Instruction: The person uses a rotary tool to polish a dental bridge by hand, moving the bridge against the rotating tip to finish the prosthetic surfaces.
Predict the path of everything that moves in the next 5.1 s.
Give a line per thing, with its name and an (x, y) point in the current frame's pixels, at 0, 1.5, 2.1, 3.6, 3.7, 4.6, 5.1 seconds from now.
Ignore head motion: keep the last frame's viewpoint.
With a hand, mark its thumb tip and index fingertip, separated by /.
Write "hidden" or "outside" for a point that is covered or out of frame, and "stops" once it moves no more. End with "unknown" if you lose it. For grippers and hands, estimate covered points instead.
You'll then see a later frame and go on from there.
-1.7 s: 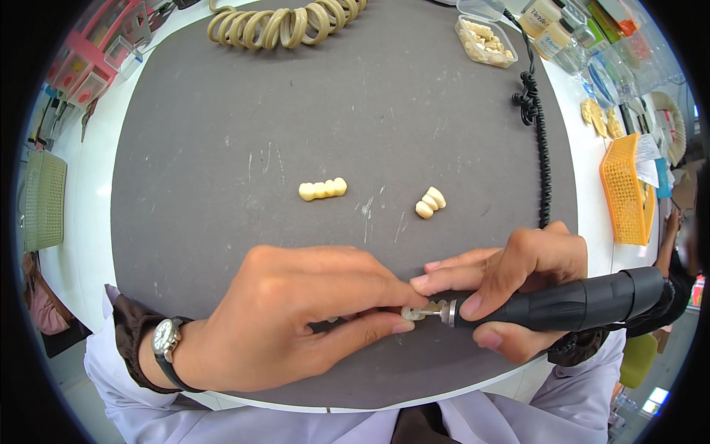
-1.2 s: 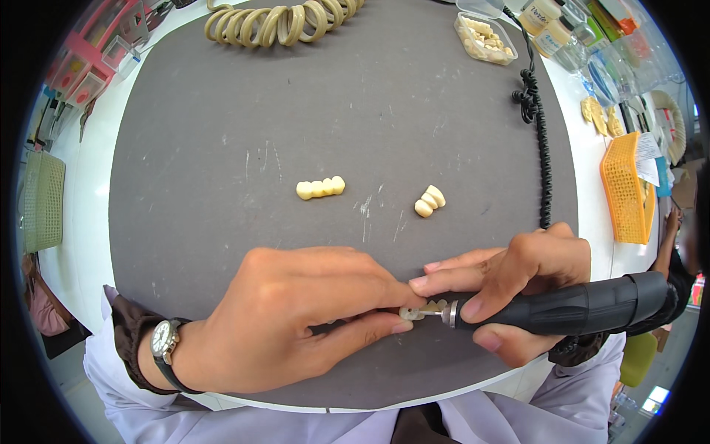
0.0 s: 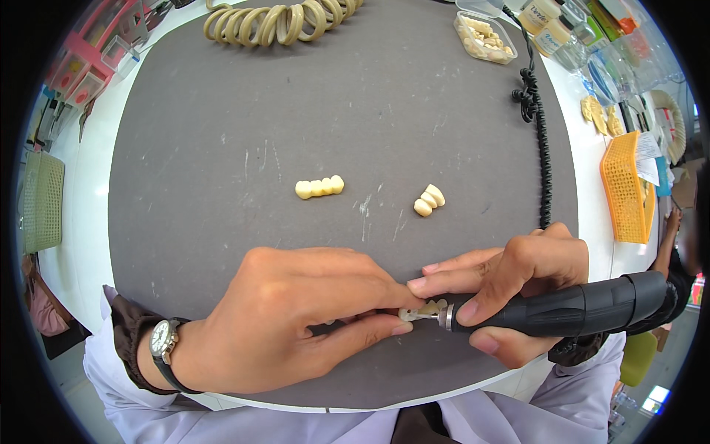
black rotary handpiece: (556, 311) (569, 298) (569, 263) (560, 320) stops
left hand: (392, 330)/(412, 306) (395, 334)/(406, 307) (399, 341)/(399, 318) (387, 322)/(417, 304) stops
right hand: (459, 344)/(482, 314) (484, 327)/(492, 282) (505, 257)/(503, 232) (465, 343)/(482, 318) (464, 343)/(482, 317) (461, 342)/(481, 314) (466, 341)/(485, 311)

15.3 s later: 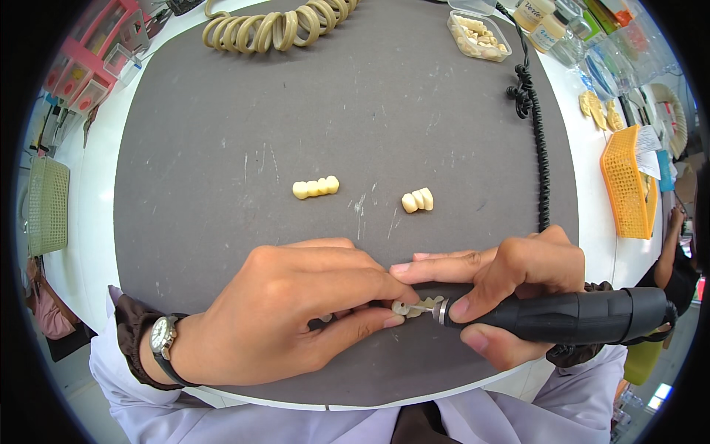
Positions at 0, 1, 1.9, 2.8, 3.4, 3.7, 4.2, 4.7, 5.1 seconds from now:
right hand: (457, 337)/(480, 312) (454, 338)/(478, 314) (457, 337)/(476, 312) (460, 335)/(475, 310) (462, 330)/(472, 310) (463, 328)/(469, 309) (458, 325)/(459, 305) stops

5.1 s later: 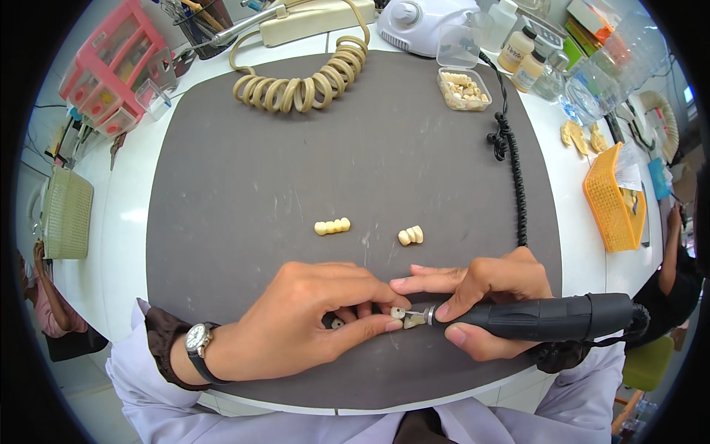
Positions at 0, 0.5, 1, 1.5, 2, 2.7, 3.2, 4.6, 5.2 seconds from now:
black rotary handpiece: (532, 319) (532, 319) (530, 321) (529, 325) (524, 343) (521, 346) (517, 351) (509, 356) (510, 356)
right hand: (447, 332)/(444, 315) (448, 332)/(446, 316) (450, 340)/(446, 319) (451, 335)/(452, 320) (437, 350)/(445, 339) (438, 350)/(443, 342) (430, 357)/(438, 347) (423, 357)/(432, 349) (430, 349)/(427, 340)

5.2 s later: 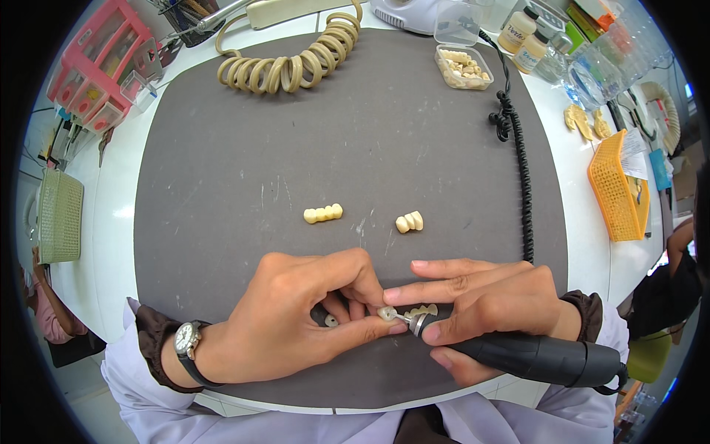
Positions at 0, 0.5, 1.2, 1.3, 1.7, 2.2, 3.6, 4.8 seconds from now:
black rotary handpiece: (518, 354) (518, 353) (522, 347) (521, 350) (521, 349) (523, 345) (529, 341) (528, 341)
right hand: (432, 346)/(429, 337) (426, 352)/(434, 343) (434, 350)/(440, 340) (433, 350)/(439, 341) (434, 349)/(442, 340) (432, 350)/(441, 338) (437, 343)/(443, 328) (440, 344)/(446, 334)

